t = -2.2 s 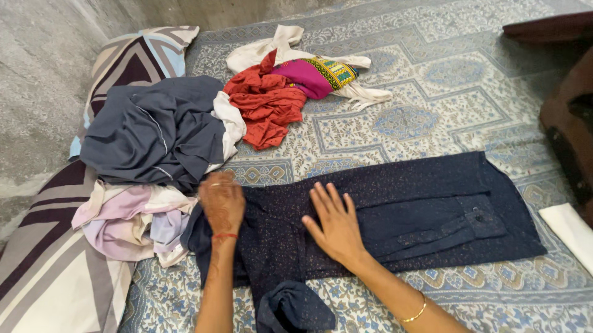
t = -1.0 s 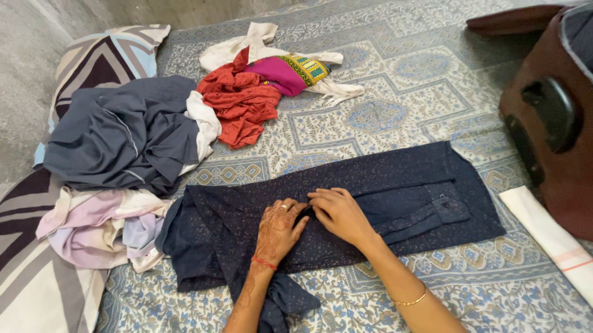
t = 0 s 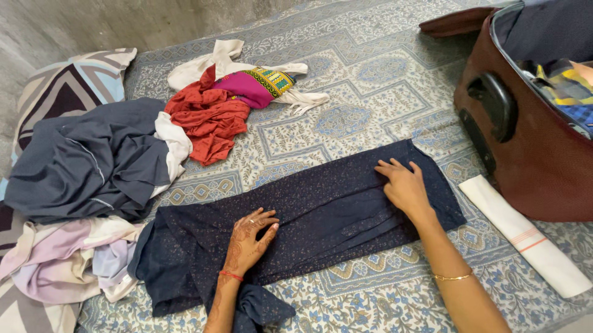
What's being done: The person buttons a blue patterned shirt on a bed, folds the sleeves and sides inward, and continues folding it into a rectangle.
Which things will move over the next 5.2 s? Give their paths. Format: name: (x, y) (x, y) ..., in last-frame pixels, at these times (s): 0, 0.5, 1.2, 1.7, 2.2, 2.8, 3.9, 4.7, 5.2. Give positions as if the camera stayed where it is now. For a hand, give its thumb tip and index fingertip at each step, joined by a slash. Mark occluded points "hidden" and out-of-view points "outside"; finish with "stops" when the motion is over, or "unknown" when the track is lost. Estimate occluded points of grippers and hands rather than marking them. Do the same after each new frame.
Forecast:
left hand: (275, 227)/(276, 222) (294, 208)/(291, 184) (205, 225)/(207, 209) (194, 245)/(198, 232) (194, 244)/(204, 238) (209, 252)/(211, 247) (205, 250)/(207, 245) (192, 254)/(188, 248) (183, 228)/(182, 215)
right hand: (391, 184)/(378, 167) (342, 180)/(348, 156) (365, 159)/(372, 142) outside/(249, 302) (338, 195)/(330, 187) (371, 187)/(362, 176) (370, 203)/(371, 188) (395, 179)/(398, 155) (398, 173)/(402, 151)

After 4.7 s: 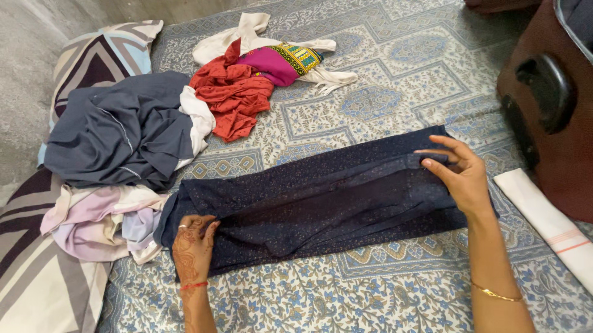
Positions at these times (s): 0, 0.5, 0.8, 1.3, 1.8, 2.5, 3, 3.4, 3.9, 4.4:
left hand: (215, 224)/(211, 219) (207, 199)/(207, 186) (217, 193)/(214, 181) (211, 193)/(209, 182) (212, 200)/(208, 182) (197, 192)/(194, 180) (254, 195)/(242, 176) (211, 183)/(197, 173) (195, 188)/(188, 182) (319, 173)/(312, 159)
right hand: (425, 163)/(431, 139) (428, 159)/(434, 136) (430, 159)/(433, 145) (433, 149)/(432, 142) (303, 245)/(289, 237) (290, 261)/(276, 243) (288, 243)/(287, 207) (288, 246)/(287, 209) (288, 247)/(287, 209) (339, 188)/(335, 171)

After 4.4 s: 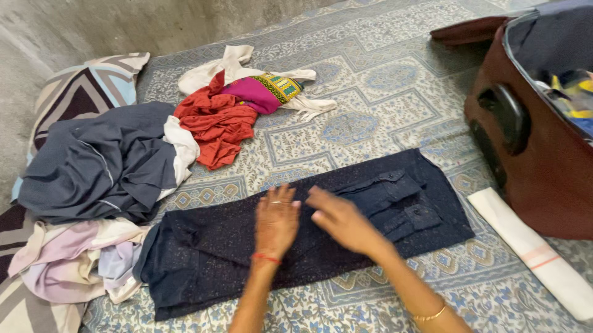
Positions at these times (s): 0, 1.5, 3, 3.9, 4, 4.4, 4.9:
navy blue patterned shirt: (308, 234) (288, 233) (270, 240) (265, 245) (268, 245) (264, 242) (262, 243)
left hand: (296, 202)/(290, 189) (411, 211)/(400, 185) (322, 208)/(345, 195) (265, 204)/(285, 186) (263, 201)/(274, 187) (319, 223)/(316, 212) (319, 227)/(314, 225)
right hand: (316, 217)/(311, 200) (449, 167)/(446, 158) (350, 197)/(351, 167) (332, 223)/(329, 193) (332, 226)/(329, 195) (334, 229)/(334, 219) (332, 225)/(332, 216)

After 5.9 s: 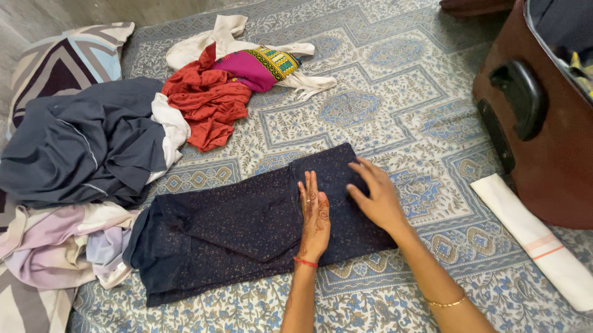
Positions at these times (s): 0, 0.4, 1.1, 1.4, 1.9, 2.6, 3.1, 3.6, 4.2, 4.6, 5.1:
navy blue patterned shirt: (262, 227) (262, 226) (263, 228) (265, 227) (235, 236) (231, 236) (229, 235) (230, 234) (232, 234) (232, 235) (295, 229)
left hand: (324, 196)/(312, 173) (327, 196)/(316, 173) (289, 191)/(297, 173) (272, 193)/(290, 173) (208, 208)/(237, 189) (246, 210)/(226, 190) (228, 205)/(213, 187) (269, 211)/(263, 191) (271, 216)/(264, 196) (259, 214)/(260, 196) (284, 210)/(294, 185)
right hand: (347, 189)/(350, 165) (362, 189)/(368, 166) (363, 195)/(361, 169) (359, 195)/(352, 165) (280, 209)/(270, 173) (263, 237)/(257, 210) (252, 266)/(247, 228) (282, 222)/(275, 208) (297, 208)/(295, 191) (291, 227)/(288, 193) (343, 204)/(329, 172)

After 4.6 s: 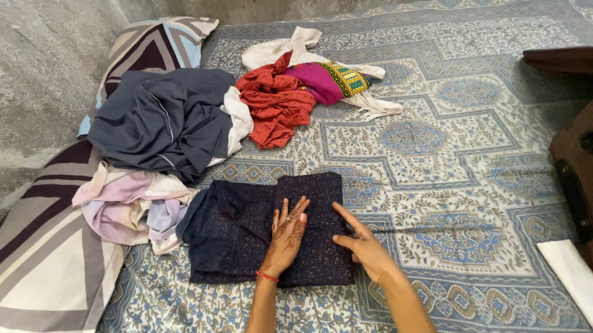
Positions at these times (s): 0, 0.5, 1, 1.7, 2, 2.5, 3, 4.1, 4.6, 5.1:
navy blue patterned shirt: (274, 231) (338, 242) (336, 253) (322, 251) (323, 252) (321, 253) (320, 252) (366, 192) (354, 221) (351, 227)
left hand: (304, 218)/(307, 201) (334, 221)/(345, 199) (297, 207)/(327, 195) (299, 218)/(284, 198) (299, 223)/(281, 200) (335, 236)/(319, 210) (330, 232)/(314, 207) (279, 211)/(307, 202) (316, 233)/(298, 202) (310, 221)/(293, 210)
right hand: (333, 239)/(336, 205) (394, 230)/(384, 195) (363, 241)/(352, 210) (330, 237)/(334, 204) (318, 244)/(325, 209) (328, 251)/(326, 211) (346, 239)/(356, 228) (376, 233)/(363, 194) (372, 265)/(339, 227) (382, 236)/(376, 217)

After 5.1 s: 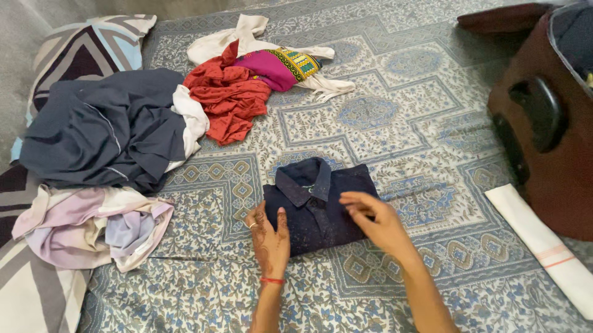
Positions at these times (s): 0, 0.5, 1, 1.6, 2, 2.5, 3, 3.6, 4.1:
left hand: (280, 211)/(262, 202) (274, 208)/(264, 206) (268, 189)/(267, 197) (266, 190)/(259, 192) (289, 180)/(282, 169) (299, 184)/(302, 176) (299, 183)/(294, 169) (329, 187)/(322, 184) (330, 196)/(325, 190)
right hand: (350, 212)/(342, 195) (362, 181)/(370, 175) (359, 173)/(368, 171) (363, 176)/(370, 173) (352, 174)/(348, 161) (338, 182)/(332, 175) (330, 184)/(330, 169) (340, 173)/(341, 165) (326, 176)/(335, 165)

